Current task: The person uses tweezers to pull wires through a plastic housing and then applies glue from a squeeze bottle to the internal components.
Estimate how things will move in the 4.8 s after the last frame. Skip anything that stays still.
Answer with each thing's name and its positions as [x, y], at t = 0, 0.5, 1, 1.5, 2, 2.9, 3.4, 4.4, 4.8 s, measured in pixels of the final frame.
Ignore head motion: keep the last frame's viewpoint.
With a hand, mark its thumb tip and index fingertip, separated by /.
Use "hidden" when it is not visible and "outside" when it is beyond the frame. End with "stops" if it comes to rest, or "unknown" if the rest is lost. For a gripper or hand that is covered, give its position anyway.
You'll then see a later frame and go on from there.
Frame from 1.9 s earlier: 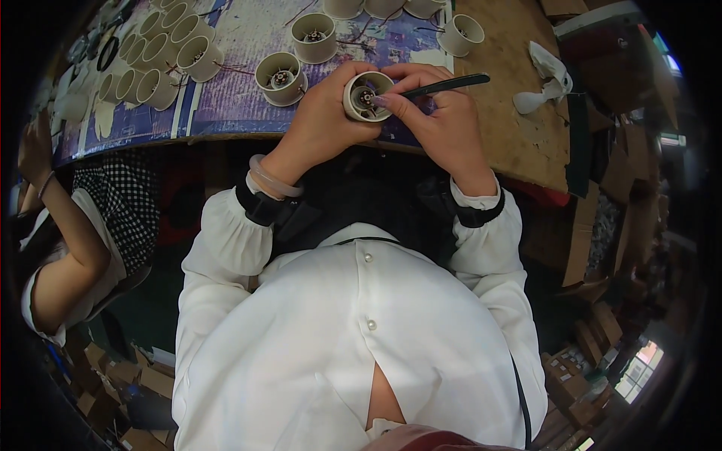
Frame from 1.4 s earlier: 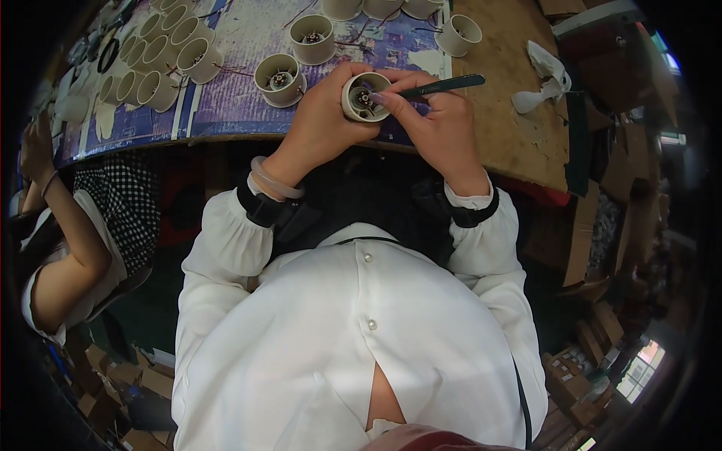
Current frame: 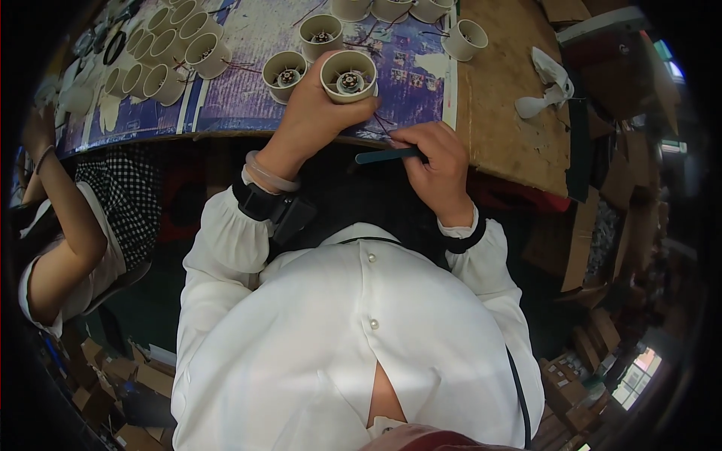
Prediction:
dark green tweezers: [395, 154] [406, 169] [396, 158] [470, 109] [492, 109] [437, 85] [437, 82] [436, 81] [430, 85]
white cylindrical plastic housing with wires: [349, 78] [364, 88] [368, 90] stops
left hand: [375, 102]/[367, 64] [388, 111]/[373, 62] [390, 110]/[377, 64] [383, 108]/[374, 66] [385, 116]/[377, 70] [385, 116]/[377, 69] unknown
right hand: [406, 143]/[400, 135] [405, 135]/[406, 123] [402, 134]/[398, 126] [437, 95]/[439, 101] [444, 100]/[450, 89] [407, 89]/[414, 78] [407, 87]/[413, 77] [407, 86]/[412, 77] [400, 89]/[406, 82]

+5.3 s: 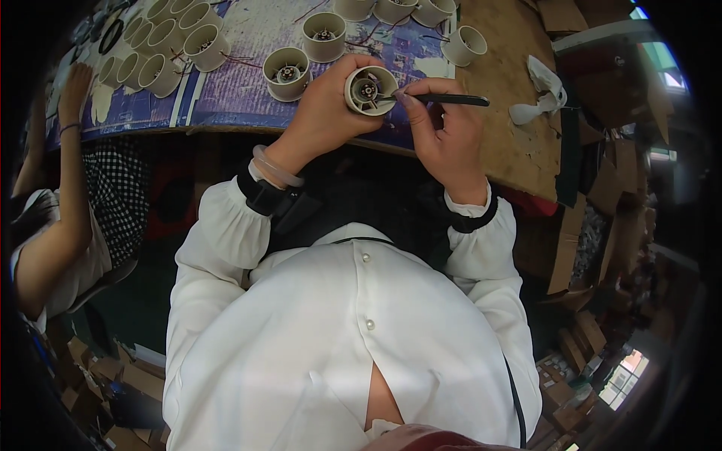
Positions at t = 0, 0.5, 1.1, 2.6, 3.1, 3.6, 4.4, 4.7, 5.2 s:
dark green tweezers: [434, 98] [426, 102] [439, 99] [439, 105] [498, 92] [450, 96] [456, 94] stops
white glue squeeze bottle: [523, 113] [523, 113] [523, 113] [523, 113] [523, 113] [523, 113] [495, 120] [456, 133] [462, 136]
white cylindrical plastic housing with wires: [371, 91] [373, 95] [372, 89] [372, 90] [371, 92] [353, 89] [355, 82] [344, 75] [348, 76]
left hand: [385, 117]/[379, 70] [385, 114]/[378, 69] [382, 110]/[379, 66] [384, 115]/[377, 69] [381, 110]/[376, 68] [369, 104]/[364, 67] [380, 104]/[369, 62] [368, 104]/[362, 52] [366, 106]/[357, 47]
right hand: [406, 97]/[410, 89] [396, 99]/[403, 90] [405, 96]/[414, 88] [404, 101]/[412, 93] [452, 89]/[461, 79] [483, 125]/[493, 125] [484, 123]/[481, 110] [449, 138]/[437, 124] [461, 143]/[453, 128]

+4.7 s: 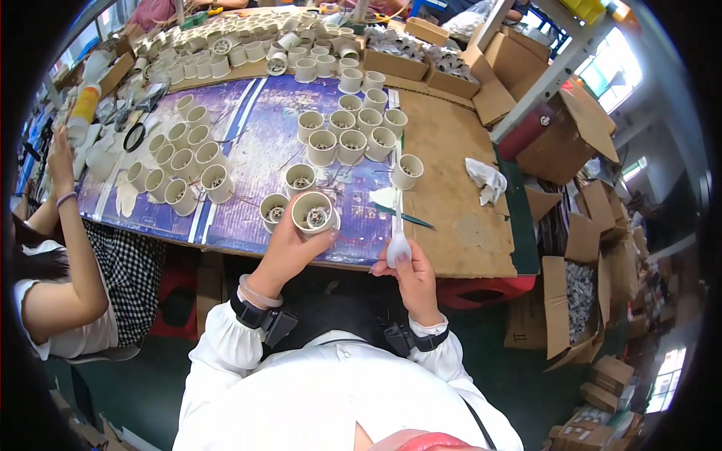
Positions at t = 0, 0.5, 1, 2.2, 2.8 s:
white glue squeeze bottle: [398, 247] [405, 247] [402, 260] [405, 261] [409, 268]
white cylindrical plastic housing with wires: [314, 215] [316, 216] [303, 215] [318, 227] [322, 231]
left hand: [332, 235]/[325, 196] [331, 238]/[321, 193] [312, 230]/[313, 195] [338, 254]/[318, 203] [343, 258]/[321, 210]
right hand: [397, 251]/[387, 242] [407, 253]/[400, 242] [392, 267]/[400, 251] [391, 269]/[404, 250] [398, 275]/[410, 259]

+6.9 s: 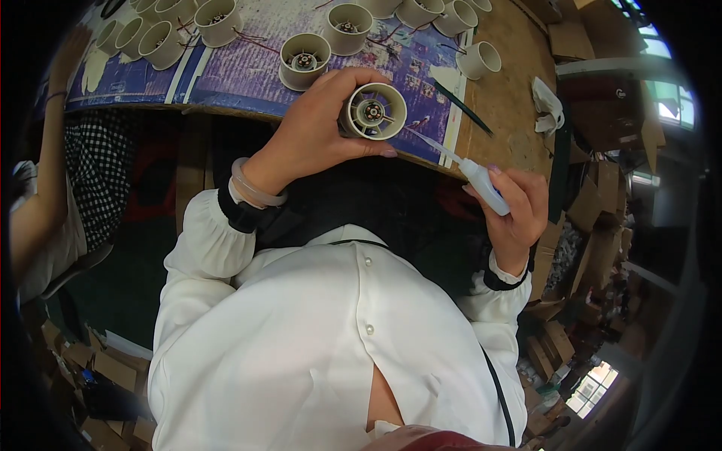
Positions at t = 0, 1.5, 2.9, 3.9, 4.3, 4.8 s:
white glue squeeze bottle: hidden [500, 174] [461, 157] [459, 155] [464, 161] [459, 161]
white cylindrical plastic housing with wires: [375, 112] [287, 91] [238, 50] stops
white cylindrical plastic housing with wires: [305, 60] [305, 60] [321, 67] [326, 73] [335, 83] [343, 88]
left hand: [383, 150]/[382, 86] [313, 149]/[312, 53] [329, 96]/[317, 33] [342, 113]/[320, 41] [351, 124]/[333, 46] [365, 133]/[340, 53]

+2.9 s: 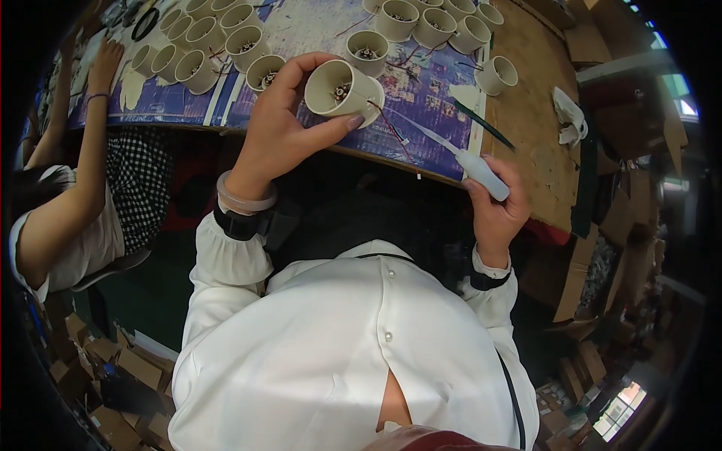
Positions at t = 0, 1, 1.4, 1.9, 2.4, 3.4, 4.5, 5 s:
white glue squeeze bottle: [481, 174] [478, 172] [485, 178] [481, 178] [482, 180] [482, 191] stops
white cylindrical plastic housing with wires: [343, 94] [347, 100] [354, 109] [360, 114] [364, 120] hidden hidden [367, 130]
left hand: [352, 121]/[337, 62] [363, 136]/[340, 70] [373, 146]/[352, 74] [386, 154]/[358, 81] [388, 158]/[364, 88] unknown
right hand: [463, 177]/[482, 159] [456, 177]/[481, 158] [466, 180]/[487, 162] [459, 184]/[480, 164] [462, 185]/[484, 167] [472, 189]/[487, 176] stops

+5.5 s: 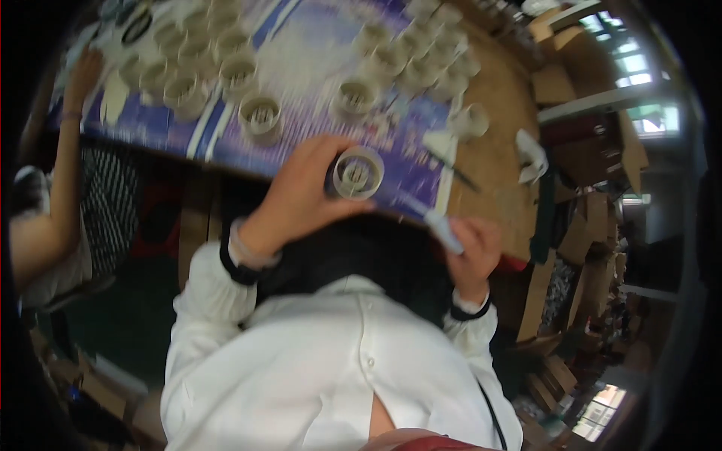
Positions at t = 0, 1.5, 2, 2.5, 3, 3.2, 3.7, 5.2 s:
white glue squeeze bottle: [443, 231] [465, 220] [462, 220] [449, 221] [449, 223] [450, 224] [453, 228] [454, 240]
white cylindrical plastic housing with wires: [357, 174] hidden [318, 118] stops
white cylindrical plastic housing with wires: [355, 98] [352, 99] [362, 139] [353, 148] [357, 149] [363, 155] [371, 163] [368, 172]
left hand: [366, 206]/[355, 147] [349, 119]/[357, 73] [372, 164]/[373, 102] [361, 174]/[359, 103] [369, 177]/[361, 107] [371, 185]/[370, 113] [372, 193]/[377, 121] [369, 198]/[379, 141]
right hand: [442, 231]/[450, 221] [450, 224]/[467, 207] [446, 225]/[465, 209] [433, 223]/[455, 210] [434, 225]/[454, 210] [435, 225]/[454, 211] [439, 229]/[458, 217] [444, 237]/[463, 226]

